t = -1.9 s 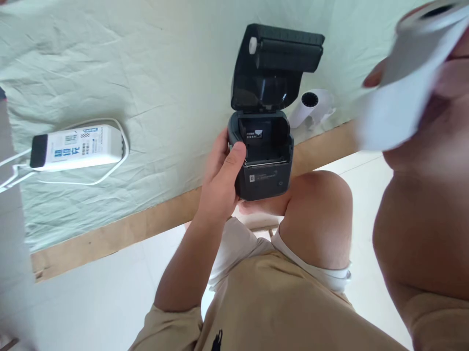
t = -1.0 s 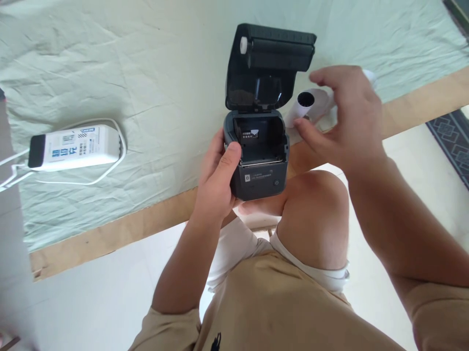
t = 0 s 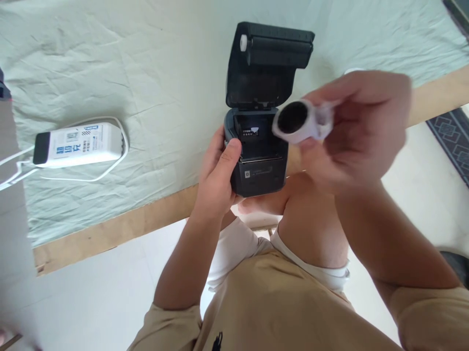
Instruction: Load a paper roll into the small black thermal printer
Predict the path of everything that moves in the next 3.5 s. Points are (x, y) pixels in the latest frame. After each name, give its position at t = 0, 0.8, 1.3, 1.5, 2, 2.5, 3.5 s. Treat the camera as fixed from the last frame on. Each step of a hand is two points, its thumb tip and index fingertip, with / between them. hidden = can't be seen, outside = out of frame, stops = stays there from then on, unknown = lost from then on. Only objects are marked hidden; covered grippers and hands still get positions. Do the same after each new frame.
small black thermal printer: (257, 138) (255, 140) (255, 136) (255, 136) (259, 144) (261, 149) (259, 151)
thin paper roll with wide black core: (297, 121) (260, 141) (259, 145) (259, 148) hidden hidden hidden
left hand: (237, 131)/(248, 133) (238, 130)/(247, 130) (262, 156)/(230, 119) (259, 160)/(230, 116) (253, 144)/(245, 131) (253, 137)/(252, 132) (234, 122)/(252, 133)
right hand: (291, 142)/(296, 105) (273, 139)/(262, 143) (289, 160)/(282, 151) (295, 113)/(307, 43) (273, 153)/(263, 104) (273, 152)/(263, 107) (271, 146)/(258, 108)

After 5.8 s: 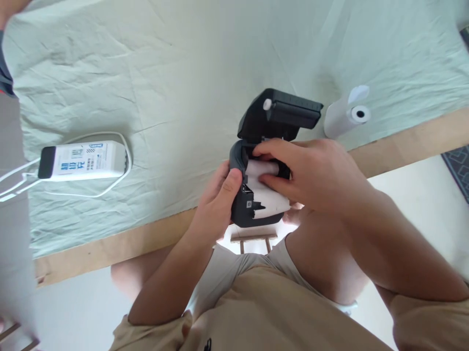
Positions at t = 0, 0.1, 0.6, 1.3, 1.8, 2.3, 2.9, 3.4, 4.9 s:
thick white paper roll with narrow core: (346, 117) (346, 117) (346, 117) (346, 117) (345, 118) (336, 112) (344, 119) (325, 158) (260, 180)
thin paper roll with wide black core: (262, 174) (267, 173) (323, 126) (296, 127) stops
left hand: (241, 162)/(252, 168) (238, 162)/(246, 167) (227, 158)/(243, 159) (223, 162)/(241, 159) (220, 162)/(241, 156) (221, 162)/(243, 155) (217, 163)/(241, 159) (243, 172)/(235, 149) (267, 200)/(238, 148)
right hand: (268, 174)/(254, 162) (275, 176)/(261, 158) (320, 122)/(314, 115) (286, 141)/(291, 115) (322, 127)/(338, 101) (327, 126)/(335, 100) (330, 127)/(336, 99) (283, 167)/(263, 150) (298, 157)/(322, 99)

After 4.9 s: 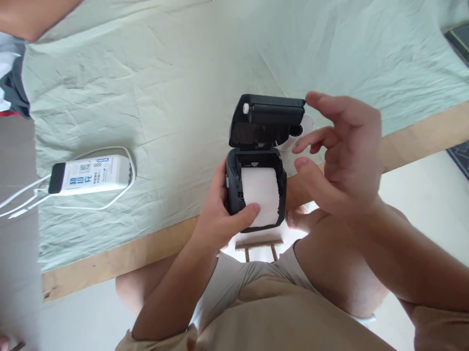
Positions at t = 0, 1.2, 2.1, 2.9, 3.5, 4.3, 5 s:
small black thermal printer: (256, 174) (253, 183) (261, 179) (257, 174) stops
thick white paper roll with narrow core: (259, 185) hidden (266, 189) (387, 98) (341, 111) stops
thin paper roll with wide black core: (295, 134) (295, 134) (295, 134) (295, 134) (295, 134) (300, 129) (304, 129)
left hand: (266, 205)/(237, 155) (226, 175)/(237, 169) (236, 175)/(247, 170) (238, 176)/(244, 167) (242, 174)/(245, 168) (240, 177)/(245, 168) (244, 173)/(246, 170)
right hand: (294, 162)/(309, 108) (262, 183)/(270, 158) (272, 166)/(274, 164) (383, 95)/(343, 88) (326, 129)/(338, 99) (290, 142)/(292, 123) (295, 142)/(294, 125)

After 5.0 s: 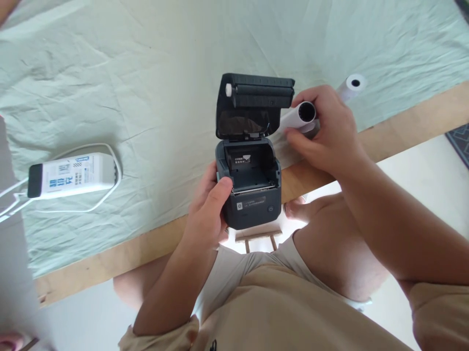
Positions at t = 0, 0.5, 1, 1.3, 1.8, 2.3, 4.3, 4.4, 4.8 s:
small black thermal printer: (249, 169) (249, 169) (249, 169) (250, 169) (248, 168) (248, 169) (249, 181) stops
thin paper roll with wide black core: (299, 116) (261, 159) (249, 164) (250, 164) (248, 168) (250, 177) hidden hidden hidden
left hand: (233, 168)/(237, 164) (239, 172)/(240, 161) (240, 179)/(240, 161) (241, 175)/(241, 162) (237, 174)/(240, 162) (252, 188)/(237, 163) (228, 170)/(234, 170) (221, 168)/(231, 173) (219, 176)/(227, 174)
right hand: (290, 131)/(288, 112) (269, 160)/(260, 158) (260, 160)/(253, 165) (261, 165)/(251, 162) (277, 168)/(274, 186) (250, 219)/(249, 197) (257, 190)/(245, 141) stops

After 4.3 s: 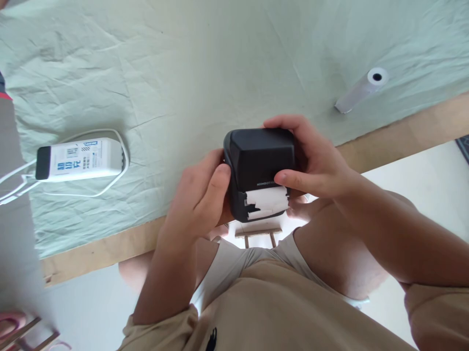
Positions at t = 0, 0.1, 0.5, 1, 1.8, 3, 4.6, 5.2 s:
small black thermal printer: (260, 172) (257, 171) (256, 172) (251, 171) (250, 159) stops
thick white paper roll with narrow core: (363, 90) (363, 90) (363, 90) (363, 90) (363, 90) (363, 90) (289, 158) (249, 169)
thin paper roll with wide black core: hidden hidden hidden hidden (250, 159) (334, 119) (306, 127) (306, 127)
left hand: (240, 159)/(244, 160) (232, 157)/(241, 164) (228, 166)/(236, 164) (228, 169)/(232, 158) (233, 151)/(236, 159) (234, 153)/(237, 163) (243, 162)/(237, 158) (239, 166)/(239, 160)
right hand: (269, 181)/(259, 130) (267, 179)/(256, 130) (267, 178)/(256, 129) (267, 176)/(252, 125) (268, 118)/(283, 117) (299, 126)/(314, 116) (271, 167)/(273, 151) (271, 180)/(272, 197)

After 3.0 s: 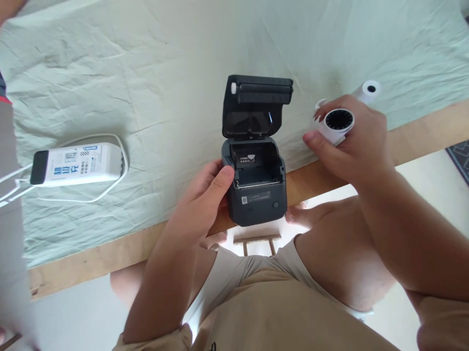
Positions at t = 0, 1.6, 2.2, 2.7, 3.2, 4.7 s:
small black thermal printer: (254, 168) (253, 167) (252, 167) (253, 168) (255, 178) (254, 181)
thick white paper roll with narrow core: (366, 94) (292, 164) (253, 175) (256, 178) hidden hidden
thin paper roll with wide black core: (334, 127) (307, 133) stops
left hand: (237, 159)/(238, 169) (246, 168)/(238, 164) (241, 172)/(241, 166) (261, 199)/(241, 164) (260, 207)/(240, 165) (255, 178)/(246, 164)
right hand: (300, 133)/(314, 124) (274, 173)/(276, 157) (274, 187)/(275, 204) (282, 190)/(284, 192) (295, 179)/(313, 168) (264, 174)/(300, 188)

